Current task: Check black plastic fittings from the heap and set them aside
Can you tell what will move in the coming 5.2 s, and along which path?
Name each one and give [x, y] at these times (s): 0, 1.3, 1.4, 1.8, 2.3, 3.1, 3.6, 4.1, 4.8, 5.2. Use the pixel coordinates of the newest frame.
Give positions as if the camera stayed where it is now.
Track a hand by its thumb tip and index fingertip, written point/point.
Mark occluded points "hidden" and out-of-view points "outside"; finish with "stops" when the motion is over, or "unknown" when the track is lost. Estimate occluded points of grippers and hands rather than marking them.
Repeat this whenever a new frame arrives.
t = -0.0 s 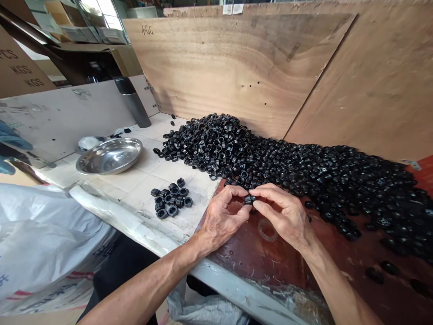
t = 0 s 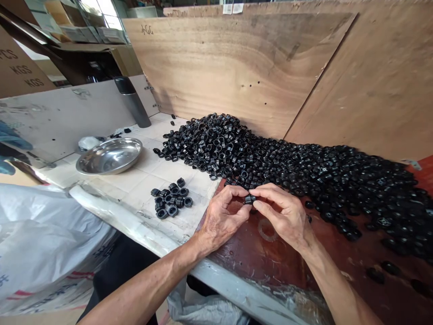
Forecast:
black plastic fitting: hidden hidden hidden hidden hidden [254, 210] [254, 211] [249, 201] [257, 198] [256, 192]
left hand: [248, 206]/[247, 196] [249, 200]/[248, 194] [250, 202]/[249, 195] [248, 198]/[245, 191] [247, 204]/[250, 195] [253, 216]/[251, 209] [252, 214]/[252, 210] [249, 207]/[250, 203] [255, 204]/[255, 195] [254, 202]/[256, 194]
right hand: [257, 200]/[250, 194] [253, 200]/[251, 201] [254, 198]/[257, 213] [253, 199]/[253, 208] [250, 199]/[250, 201] [266, 200]/[264, 195] [261, 202]/[264, 201] [253, 203]/[252, 200] [258, 201]/[256, 194] [257, 196]/[258, 187]

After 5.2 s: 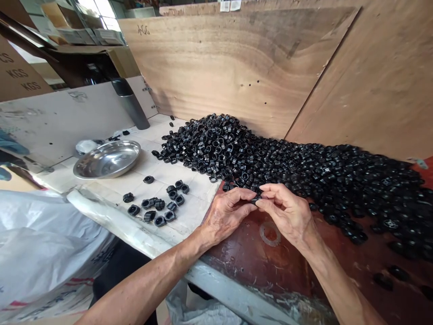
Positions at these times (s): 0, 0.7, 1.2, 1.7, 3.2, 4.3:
black plastic fitting: hidden hidden hidden hidden [252, 208] [244, 202]
left hand: [255, 206]/[257, 198] [258, 208]/[259, 201] [255, 202]/[254, 195] [254, 203]/[254, 196] [207, 219]/[210, 220] [245, 212]/[241, 197]
right hand: [258, 199]/[259, 190] [260, 196]/[266, 209] [258, 200]/[258, 207] [257, 201]/[255, 199] [248, 212]/[250, 212] [251, 201]/[249, 196]

